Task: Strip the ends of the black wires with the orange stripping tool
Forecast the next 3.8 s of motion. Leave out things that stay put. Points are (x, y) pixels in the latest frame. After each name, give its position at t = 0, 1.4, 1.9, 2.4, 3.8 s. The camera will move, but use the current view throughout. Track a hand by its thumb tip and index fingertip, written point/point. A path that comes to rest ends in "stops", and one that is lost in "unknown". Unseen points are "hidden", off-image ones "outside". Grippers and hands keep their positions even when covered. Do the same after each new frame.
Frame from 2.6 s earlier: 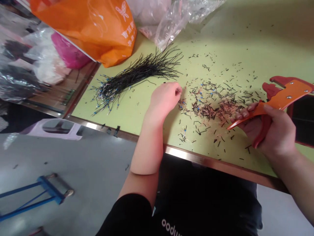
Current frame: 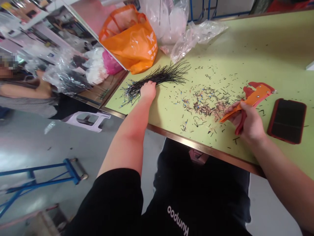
orange wire stripping tool: (251, 102) (247, 101) (247, 100) (248, 100) (243, 103)

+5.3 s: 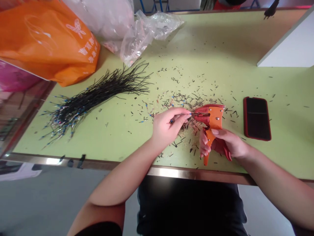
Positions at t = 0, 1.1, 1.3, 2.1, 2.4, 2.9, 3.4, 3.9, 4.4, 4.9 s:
orange wire stripping tool: (214, 125) (213, 127) (214, 127) (212, 126) (238, 114) (220, 124) (224, 123) (226, 126) (230, 125) (241, 102)
short black wire piece: (191, 115) (191, 118) (192, 119) (189, 118) (178, 107) (204, 125) (207, 127) (208, 129) (208, 131) (186, 107)
left hand: (189, 114)/(190, 115) (189, 116)/(191, 118) (189, 117)/(191, 118) (185, 115)/(188, 118) (176, 107)/(178, 108) (196, 126)/(201, 126) (202, 133)/(208, 133) (203, 138)/(207, 135) (202, 134)/(206, 133) (181, 111)/(184, 109)
right hand: (211, 131)/(207, 144) (204, 132)/(209, 146) (203, 133)/(211, 147) (200, 133)/(210, 148) (228, 120)/(219, 133) (217, 130)/(203, 139) (217, 130)/(204, 130) (211, 134)/(203, 138) (225, 131)/(211, 142) (251, 95)/(225, 113)

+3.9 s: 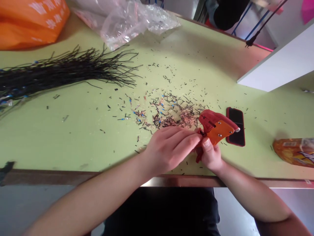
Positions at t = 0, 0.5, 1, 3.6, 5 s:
orange wire stripping tool: (216, 132) (223, 131) (231, 112) (216, 113) (220, 127)
short black wire piece: (202, 134) (203, 136) (181, 109) hidden hidden
left hand: (195, 142)/(201, 141) (195, 138)/(200, 138) (175, 112)/(179, 111) unknown
right hand: (203, 139)/(193, 143) (219, 137)/(202, 147) (240, 106)/(216, 120) (217, 111)/(200, 120) (214, 142)/(199, 131)

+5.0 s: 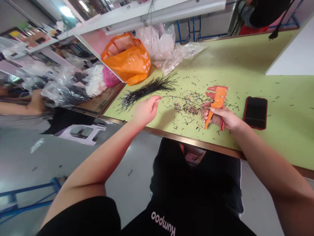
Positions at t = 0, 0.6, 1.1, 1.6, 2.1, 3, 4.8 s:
orange wire stripping tool: (217, 101) (219, 96) (222, 96) (213, 103) (213, 102) (211, 101) (197, 93)
black wire with blue tip: (179, 98) (195, 100) (179, 100) (179, 101) (179, 101) (178, 104) (190, 98)
left hand: (157, 101)/(160, 99) (192, 100)/(196, 98) (192, 92)/(196, 93) (193, 97)/(197, 99) (194, 99)/(197, 100) (193, 97)/(196, 99) (196, 92)/(190, 102)
right hand: (211, 109)/(205, 107) (208, 105)/(208, 104) (217, 99)/(212, 104) (210, 105)/(204, 113) (210, 104)/(205, 113) (204, 103)/(207, 114) (203, 106)/(195, 104)

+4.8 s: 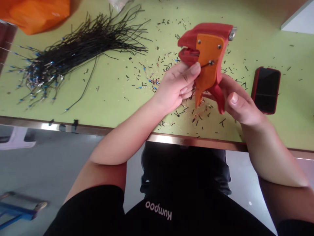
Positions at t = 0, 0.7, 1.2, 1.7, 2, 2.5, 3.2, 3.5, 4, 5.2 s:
orange wire stripping tool: (209, 60) (211, 53) (250, 40) (262, 41) (257, 42) (238, 57) (235, 67) (232, 71) (228, 71) (238, 62)
black wire with blue tip: (189, 73) (186, 72) (168, 71) (168, 75) (167, 76) (164, 81) (153, 77) (160, 86) (155, 85) (154, 84)
left hand: (204, 58)/(189, 81) (206, 61)/(202, 70) (191, 51)/(194, 62) (192, 58)/(193, 66) (192, 61)/(188, 67) (191, 65)/(190, 68) (178, 53)/(180, 58) (196, 76)/(199, 78) (199, 78)/(203, 79) (191, 61)/(193, 68)
right hand: (229, 97)/(201, 85) (210, 104)/(197, 97) (212, 93)/(209, 79) (214, 93)/(222, 68) (219, 89)/(220, 74) (225, 86)/(216, 85) (229, 97)/(211, 93) (216, 100)/(206, 94) (215, 99)/(203, 91) (241, 84)/(214, 96)

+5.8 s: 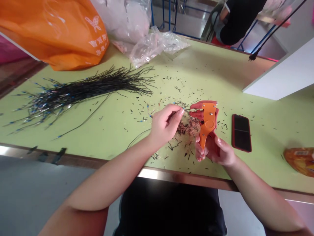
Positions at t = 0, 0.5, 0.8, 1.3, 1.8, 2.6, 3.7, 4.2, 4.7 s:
orange wire stripping tool: (209, 120) (206, 121) (207, 122) (212, 127) (206, 125) (208, 128) (209, 127) (210, 127) (218, 129)
left hand: (183, 112)/(183, 116) (184, 114)/(184, 118) (184, 114)/(184, 119) (189, 116)/(186, 123) (184, 114)/(185, 118) (184, 115)/(186, 118) (185, 115)/(186, 118) (187, 117)/(187, 122) (192, 119)/(191, 125)
right hand: (217, 137)/(198, 142) (209, 137)/(198, 145) (201, 138)/(202, 149) (211, 147)/(205, 158) (212, 135)/(190, 140) (200, 146)/(194, 143) (207, 139)/(199, 145) (207, 136)/(204, 150) (244, 147)/(210, 157)

